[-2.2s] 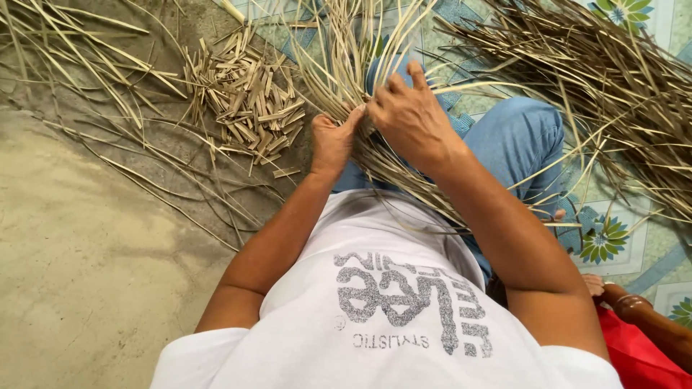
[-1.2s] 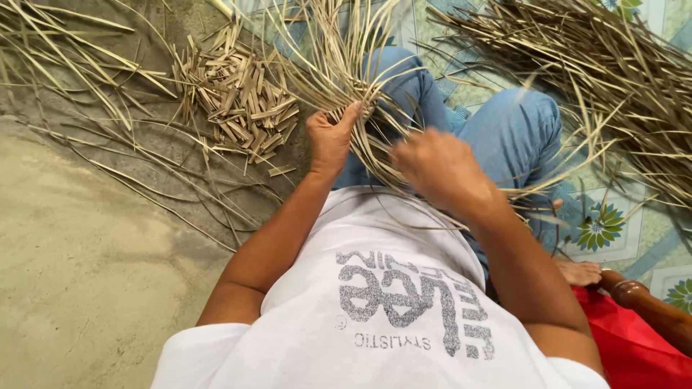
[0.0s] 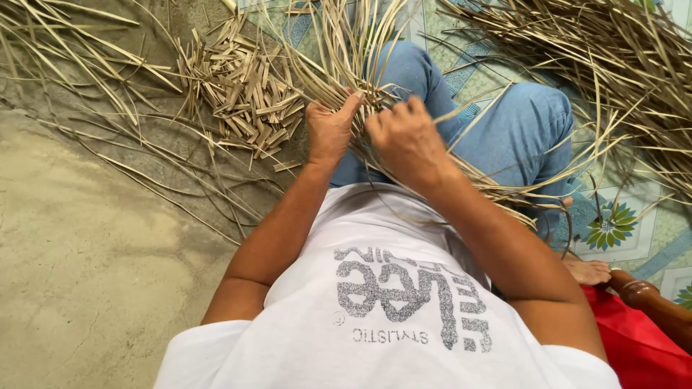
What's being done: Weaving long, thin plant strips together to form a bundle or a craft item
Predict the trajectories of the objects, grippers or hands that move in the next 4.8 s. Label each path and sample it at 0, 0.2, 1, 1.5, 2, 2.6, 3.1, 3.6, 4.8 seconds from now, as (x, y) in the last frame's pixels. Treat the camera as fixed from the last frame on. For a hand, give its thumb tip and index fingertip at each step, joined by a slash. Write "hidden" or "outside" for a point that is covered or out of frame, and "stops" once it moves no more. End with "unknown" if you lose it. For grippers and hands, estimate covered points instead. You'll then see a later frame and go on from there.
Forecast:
partly woven bundle of pale plant strips: (359, 97) (360, 97) (361, 79) (364, 84) (370, 64) (399, 101) (386, 99) stops
left hand: (365, 97)/(356, 92) (364, 98)/(351, 93) (365, 86)/(351, 87) (355, 90)/(351, 91) (372, 65)/(363, 63) (417, 115)/(405, 105) (395, 110)/(396, 100) (399, 112)/(395, 113) (403, 116)/(396, 98)
right hand: (377, 128)/(378, 122) (377, 144)/(375, 139) (429, 146)/(426, 110) (577, 125)/(582, 146) (682, 131)/outside (434, 106)/(421, 103) (412, 97)/(404, 91) (477, 59)/(479, 52) (421, 93)/(420, 101)

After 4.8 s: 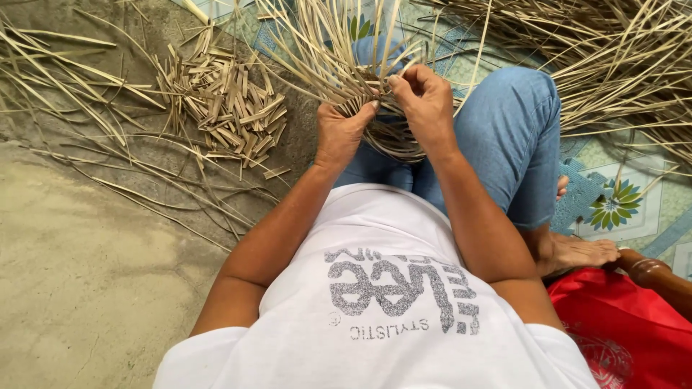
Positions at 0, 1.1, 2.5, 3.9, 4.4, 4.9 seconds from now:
partly woven bundle of pale plant strips: (365, 89) (373, 92) (347, 90) (332, 91) (342, 88) (342, 90)
left hand: (380, 105)/(371, 88) (391, 114)/(372, 102) (351, 103)/(352, 109) (329, 110)/(325, 120) (323, 145)/(323, 151) (322, 111)/(324, 112)
right hand: (394, 80)/(395, 88) (222, 161)/(215, 161) (364, 90)/(365, 77) (349, 69)/(338, 68) (355, 80)/(351, 76) (354, 85)/(352, 79)

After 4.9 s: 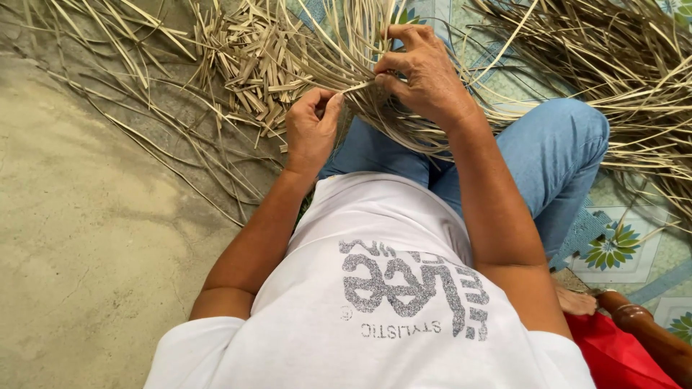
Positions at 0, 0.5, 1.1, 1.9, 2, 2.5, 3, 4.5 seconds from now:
partly woven bundle of pale plant strips: (365, 82) (363, 88) (380, 90) (374, 94) (375, 94) (363, 83) (376, 94) (389, 93)
left hand: (340, 99)/(342, 101) (342, 96)/(337, 90) (369, 108)/(373, 99) (354, 108)/(353, 106) (354, 108)/(354, 105) (358, 118)/(351, 104) (354, 109)/(358, 105) (369, 109)/(372, 111)
right hand: (378, 80)/(377, 73) (374, 89)/(380, 83) (401, 96)/(395, 93) (393, 100)/(393, 97) (389, 99)/(392, 96) (338, 99)/(341, 92) (372, 129)/(370, 124) (395, 122)/(391, 117)

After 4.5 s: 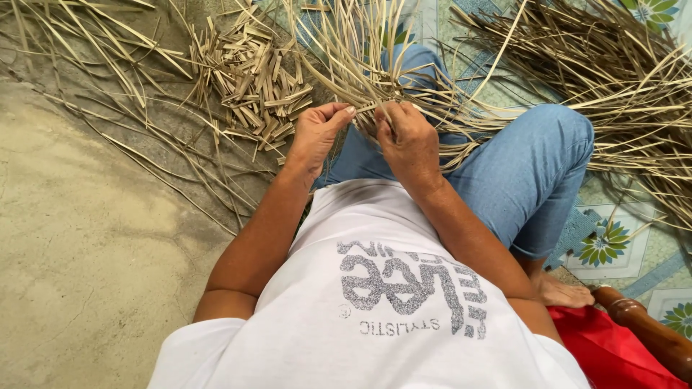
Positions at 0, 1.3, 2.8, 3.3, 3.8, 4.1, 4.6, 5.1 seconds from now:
left hand: (355, 111)/(358, 114) (355, 101)/(357, 102) (352, 109)/(345, 103) (357, 109)/(351, 104) (356, 109)/(353, 96) (350, 103)/(346, 100) (351, 107)/(350, 111) (358, 107)/(352, 114)
right hand: (381, 124)/(376, 119) (365, 113)/(370, 115) (373, 96)/(364, 96) (350, 101)/(349, 93) (349, 90)/(350, 91) (360, 131)/(358, 127) (382, 115)/(390, 109) (365, 127)/(368, 125)

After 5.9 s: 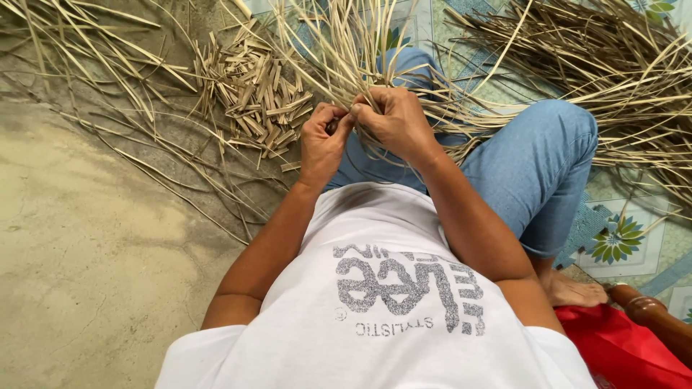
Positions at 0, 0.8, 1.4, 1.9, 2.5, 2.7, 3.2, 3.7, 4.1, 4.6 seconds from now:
left hand: (354, 115)/(352, 120) (350, 109)/(344, 109) (350, 108)/(350, 111) (350, 114)/(351, 110) (349, 107)/(342, 100) (349, 112)/(347, 120) (349, 107)/(351, 118) (355, 107)/(356, 118) (359, 107)/(359, 119) (360, 112)/(358, 112)
right hand: (358, 110)/(350, 111) (361, 102)/(350, 99) (344, 103)/(346, 94) (346, 98)/(346, 88) (351, 133)/(360, 136) (354, 131)/(358, 132) (373, 122)/(374, 120) (378, 123)/(385, 114) (379, 123)/(386, 118) (366, 126)/(378, 127)

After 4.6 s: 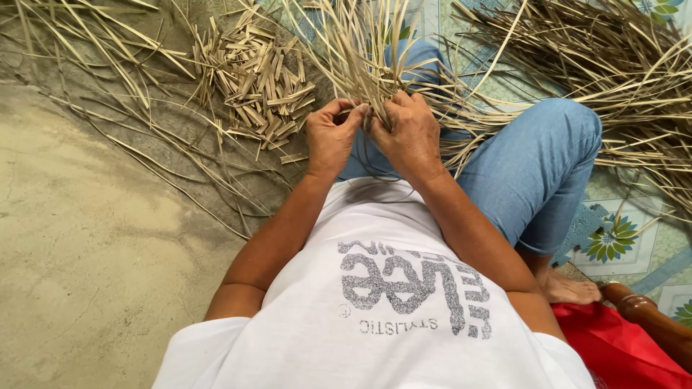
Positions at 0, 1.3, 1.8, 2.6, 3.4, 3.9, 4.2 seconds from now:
partly woven bundle of pale plant strips: (378, 91) (365, 83) (360, 85) (363, 90) (360, 87) (371, 93) (373, 93)
left hand: (368, 107)/(365, 107) (356, 106)/(349, 107) (349, 111)/(345, 109) (352, 105)/(352, 107) (351, 106)/(349, 111) (351, 101)/(356, 111) (354, 96)/(353, 112)
right hand: (373, 121)/(385, 123) (355, 105)/(367, 110) (352, 107)/(358, 109) (372, 103)/(360, 102) (356, 122)/(363, 124) (362, 124)/(385, 124) (382, 116)/(389, 112)

